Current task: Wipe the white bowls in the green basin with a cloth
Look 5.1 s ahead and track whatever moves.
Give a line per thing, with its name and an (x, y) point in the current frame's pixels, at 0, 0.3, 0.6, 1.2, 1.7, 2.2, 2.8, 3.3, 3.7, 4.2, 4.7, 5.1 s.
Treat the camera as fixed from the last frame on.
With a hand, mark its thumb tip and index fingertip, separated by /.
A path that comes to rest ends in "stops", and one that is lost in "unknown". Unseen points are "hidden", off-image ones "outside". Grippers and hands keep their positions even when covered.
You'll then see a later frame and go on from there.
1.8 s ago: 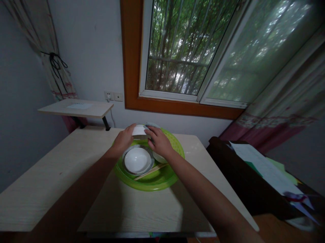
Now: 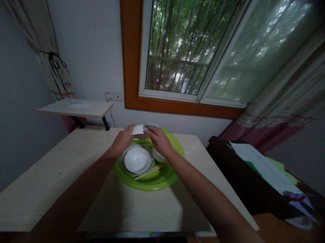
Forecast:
gray-blue cloth: (151, 126) (151, 126) (151, 126) (151, 126) (151, 125) (152, 125) (147, 124) (148, 126) (147, 127) (142, 126) (141, 128) (143, 128)
right hand: (150, 136)/(143, 132) (151, 136)/(142, 132) (150, 136)/(143, 132) (150, 136)/(143, 132) (150, 138)/(144, 129) (150, 138)/(146, 127) (148, 142)/(142, 129) (150, 140)/(148, 127) (150, 139)/(146, 127) (148, 145)/(138, 135) (149, 138)/(142, 130) (146, 141)/(144, 127)

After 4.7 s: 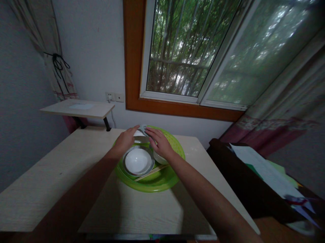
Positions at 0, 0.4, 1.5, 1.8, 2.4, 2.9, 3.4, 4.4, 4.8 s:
white bowl with red and black pattern: (140, 135) (142, 136) (148, 136) stops
gray-blue cloth: (143, 129) (144, 130) (154, 130) (156, 130) (155, 146) (153, 145) (155, 147) (152, 145) (155, 147)
left hand: (131, 137)/(139, 126) (132, 138)/(139, 128) (138, 137)/(139, 128) (137, 138)/(141, 128) (139, 137)/(141, 128) (137, 139)/(142, 129) (139, 138)/(142, 128) (136, 138)/(142, 127) (139, 138)/(140, 129)
right hand: (150, 139)/(144, 131) (147, 142)/(145, 128) (155, 135)/(152, 134) (156, 138)/(152, 130) (156, 134)/(152, 132) (156, 139)/(152, 134) (156, 136)/(152, 134) (155, 139)/(151, 133) (155, 136)/(151, 133)

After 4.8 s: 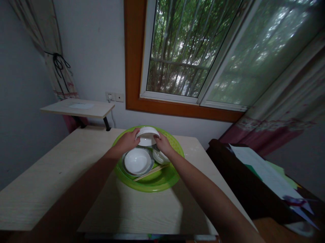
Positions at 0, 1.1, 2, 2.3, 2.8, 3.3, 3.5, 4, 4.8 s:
white bowl with red and black pattern: (147, 136) (147, 135) (143, 135) (141, 133) (144, 133) (147, 134) (147, 133) (147, 134) (144, 135)
gray-blue cloth: (154, 146) (152, 146) (148, 128) (144, 127) (150, 142) (149, 146) stops
left hand: (138, 137)/(140, 129) (139, 137)/(142, 129) (133, 137)/(139, 126) (132, 136)/(137, 125) (132, 138)/(138, 126) (135, 137)/(139, 127) (137, 138)/(139, 128) (137, 136)/(140, 129) (133, 138)/(139, 127)
right hand: (154, 136)/(151, 133) (155, 137)/(150, 132) (152, 140)/(146, 130) (149, 142)/(144, 130) (151, 140)/(149, 133) (153, 136)/(149, 132) (151, 133)/(147, 130) (151, 138)/(147, 135) (153, 139)/(151, 130)

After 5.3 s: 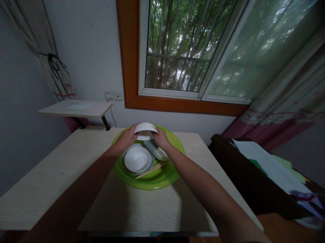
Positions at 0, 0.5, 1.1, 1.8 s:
gray-blue cloth: (151, 145) (150, 127) (154, 131) hidden

